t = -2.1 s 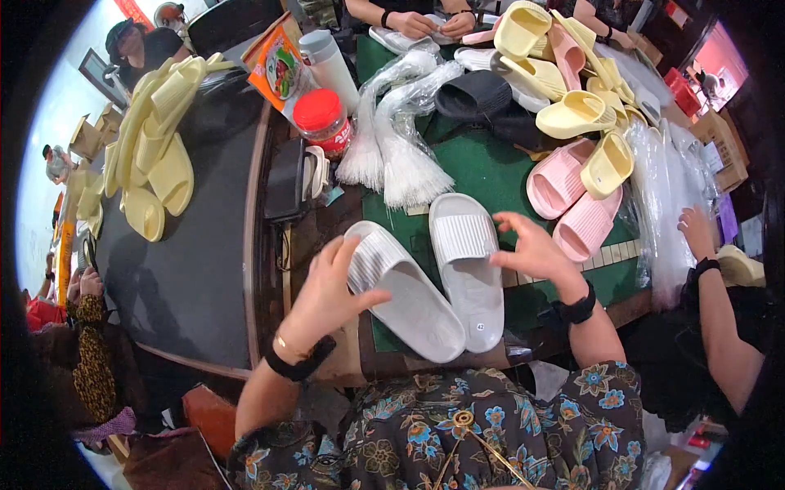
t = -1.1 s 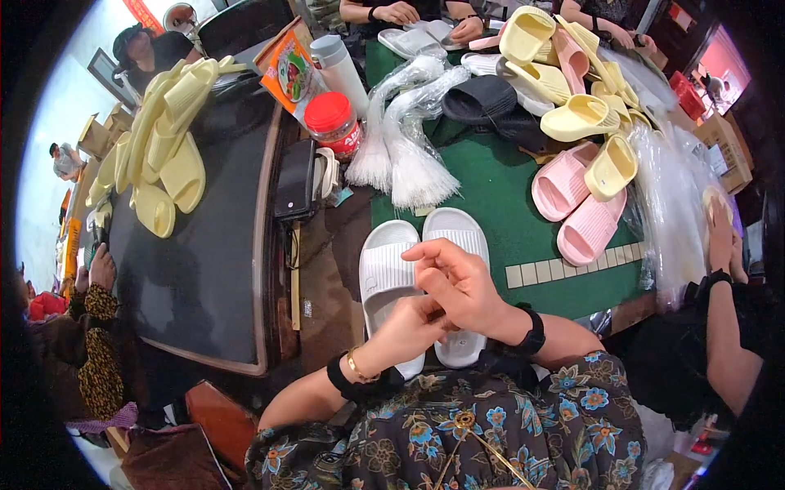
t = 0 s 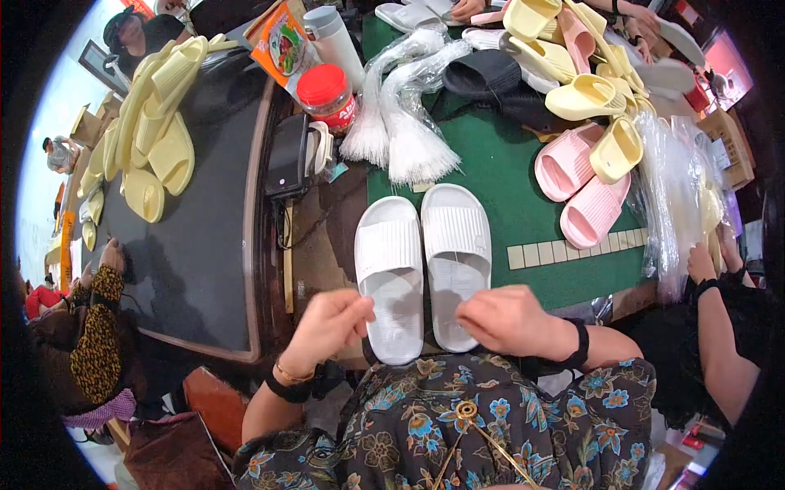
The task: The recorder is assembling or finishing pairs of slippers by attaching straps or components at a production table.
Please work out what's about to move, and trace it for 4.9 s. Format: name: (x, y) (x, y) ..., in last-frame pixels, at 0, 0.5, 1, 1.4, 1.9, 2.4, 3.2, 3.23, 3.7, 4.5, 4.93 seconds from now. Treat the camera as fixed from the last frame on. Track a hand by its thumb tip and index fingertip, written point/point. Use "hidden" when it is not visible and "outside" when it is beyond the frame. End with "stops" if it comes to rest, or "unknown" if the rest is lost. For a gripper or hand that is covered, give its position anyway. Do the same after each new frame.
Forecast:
thin clear plastic tie: (415, 306) (411, 285) (424, 284) (423, 271) (422, 268) (430, 295) (403, 211) stops
left hand: (365, 298)/(370, 317) (378, 300)/(367, 315) (408, 331)/(399, 313) (387, 297)/(395, 279) (347, 220)/(336, 215) (356, 215)/(352, 218) (393, 215)/(392, 215) stops
right hand: (465, 320)/(469, 314) (456, 304)/(460, 300) (453, 284)/(455, 275) (458, 280)/(456, 270) (476, 196)/(488, 199) (479, 198)/(486, 197) (418, 209)/(416, 206) (417, 209)/(415, 206) (413, 214)/(413, 210) stops

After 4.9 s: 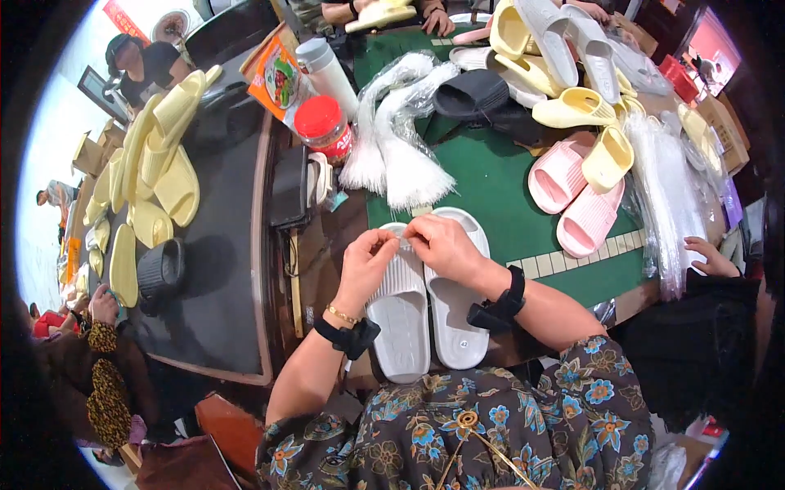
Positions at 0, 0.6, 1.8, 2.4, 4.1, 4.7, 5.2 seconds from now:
white ribbed slipper: (400, 304) (400, 304) (400, 304) (529, 191) (594, 126) stops
white ribbed slipper with size sticker: (459, 295) (459, 295) (454, 301) (588, 173) (620, 167) stops
black ribbed slipper: (161, 272) (161, 272) (161, 272) (169, 267) (398, 333) (395, 316) (396, 312)
black ribbed slipper with size sticker: hidden hidden hidden hidden (499, 258) (447, 294) (449, 294)
left hand: (394, 241)/(394, 242) (393, 242)/(393, 242) (349, 241)/(332, 215) (160, 269)/(136, 266) (381, 338)/(385, 320) (383, 306)/(379, 263) (373, 299)/(363, 261)
right hand: (412, 238)/(412, 235) (410, 238)/(411, 235) (433, 250)/(430, 221) (610, 155)/(629, 114) (530, 199)/(524, 182) (445, 259)/(447, 227) (397, 221)/(402, 218)

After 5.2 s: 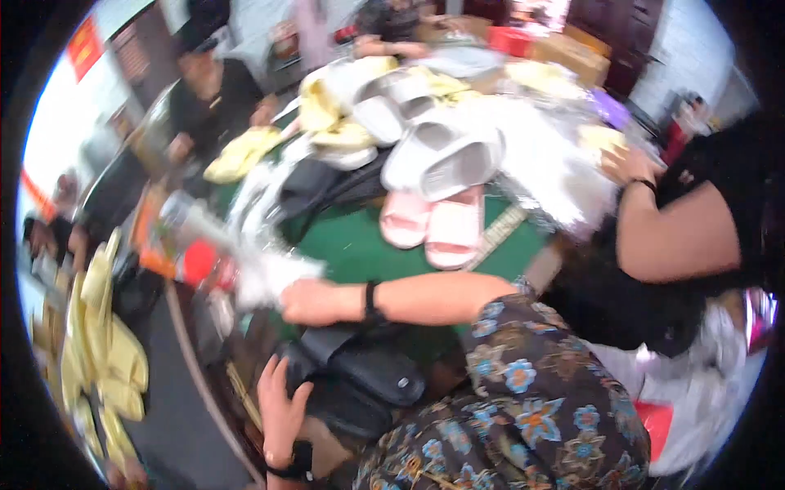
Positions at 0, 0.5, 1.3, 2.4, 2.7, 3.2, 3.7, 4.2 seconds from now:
thin clear plastic tie: hidden hidden hidden (266, 360) (282, 406) (291, 389) (301, 372) (310, 343)
left hand: (306, 387)/(284, 361) (287, 342)/(278, 321) (266, 304)/(265, 293) (253, 418)/(257, 415) (275, 437)/(275, 437) (307, 470)/(311, 471) (273, 370)/(277, 364) (302, 378)/(300, 352)
right hand: (298, 316)/(301, 312) (289, 303)/(291, 299) (264, 302)/(264, 300) (308, 294)/(284, 280) (307, 294)/(278, 276) (315, 289)/(289, 268) (333, 367)/(321, 373) (344, 328)/(335, 328)

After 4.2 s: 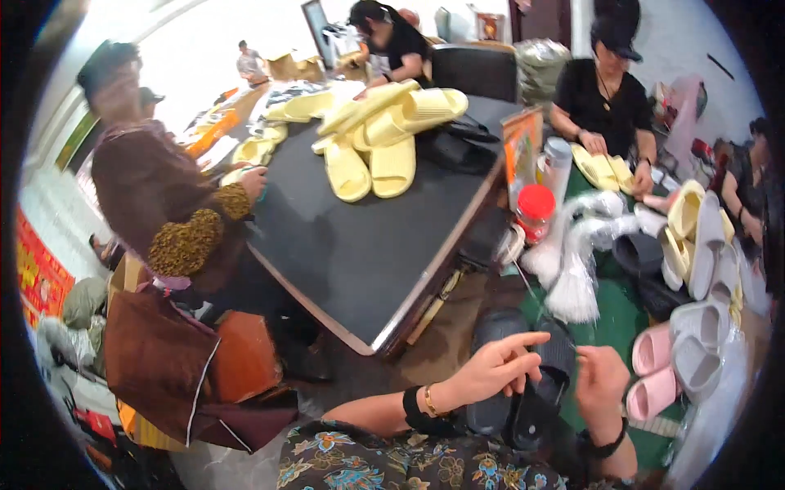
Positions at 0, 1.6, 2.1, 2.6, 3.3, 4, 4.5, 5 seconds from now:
thin clear plastic tie: (558, 341) (499, 419) (506, 405) (506, 349) (520, 332) (533, 317) stops
left hand: (528, 352)/(539, 335) (491, 395)/(473, 400) (493, 385)/(479, 394) (468, 318)/(462, 319) (485, 299)/(473, 302) (518, 319)/(516, 316) (522, 323)/(521, 318) (524, 323)/(523, 319)
right hand: (582, 360)/(582, 353) (515, 449)/(519, 448) (520, 432)/(525, 432) (544, 378)/(546, 371) (563, 322)/(565, 321) (552, 315)/(548, 314) (543, 321)/(541, 319) (544, 322)/(541, 320)

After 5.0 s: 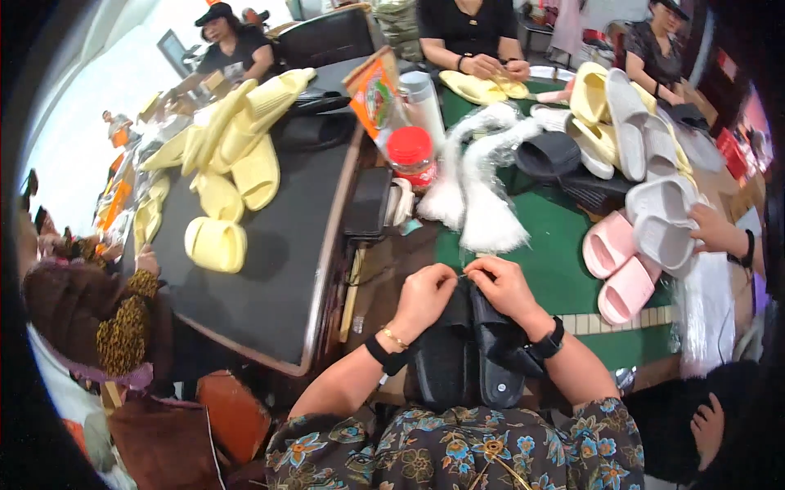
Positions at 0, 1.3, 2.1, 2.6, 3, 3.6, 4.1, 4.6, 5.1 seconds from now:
black ribbed slipper: (444, 347) (444, 347) (444, 347) (444, 347) (540, 301) (602, 202) (659, 243) stops
black ribbed slipper with size sticker: (497, 344) (497, 344) (497, 344) (503, 338) (627, 268) (657, 243) (672, 286) stops
yellow ribbed slipper: (215, 244) (215, 244) (215, 244) (215, 244) (225, 238) (295, 234) (476, 324) (414, 345) (449, 332)
yellow ribbed slipper with size sticker: hidden hidden hidden hidden hidden (268, 135) (547, 282) (565, 312) (506, 327)
left hand: (453, 280)/(450, 275) (455, 282)/(453, 279) (462, 282)/(460, 280) (264, 232)/(226, 223) (242, 246)/(209, 253) (278, 270)/(251, 242) (432, 318)/(435, 294) (401, 301)/(415, 286) (436, 337)/(425, 292)
right hand: (472, 272)/(470, 270) (471, 277)/(472, 273) (473, 282)/(473, 278) (508, 317)/(503, 273) (646, 244)/(651, 212) (628, 229)/(633, 206) (586, 268)/(567, 259) (596, 258)/(581, 264) (530, 330)/(532, 293)

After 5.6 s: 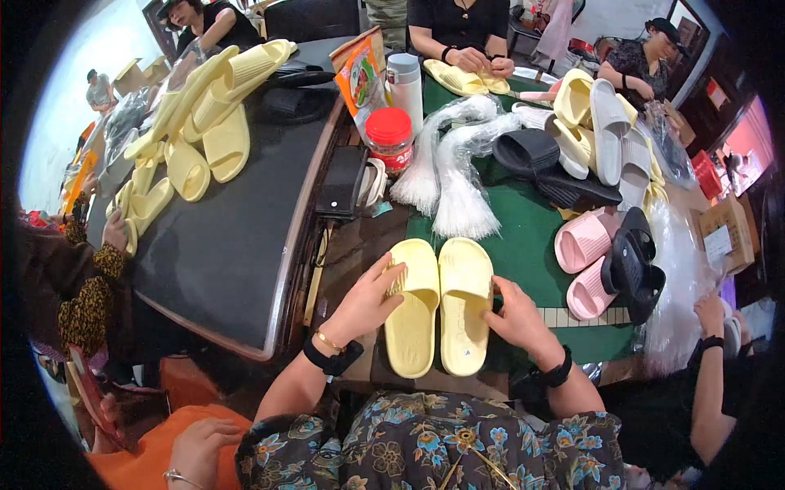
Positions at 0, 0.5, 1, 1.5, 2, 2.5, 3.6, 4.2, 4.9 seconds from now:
thin clear plastic tie: hidden hidden (491, 232) (478, 262) (474, 341) (513, 293) (432, 254) (431, 337) (431, 307)
left hand: (400, 300)/(403, 266) (416, 279)/(413, 250) (463, 258)/(473, 224) (466, 250)/(476, 225) (464, 245)/(475, 221) (497, 284)/(500, 290) (346, 267)/(369, 295) (389, 316)/(399, 335) (403, 308)/(390, 325)
right hand: (487, 311)/(496, 279) (495, 236)/(502, 232) (499, 236)/(505, 238) (483, 288)/(486, 285) (484, 418)/(487, 414) (526, 311)/(529, 313) (499, 232)/(493, 210) (453, 358)/(461, 354) (457, 329)/(460, 314)

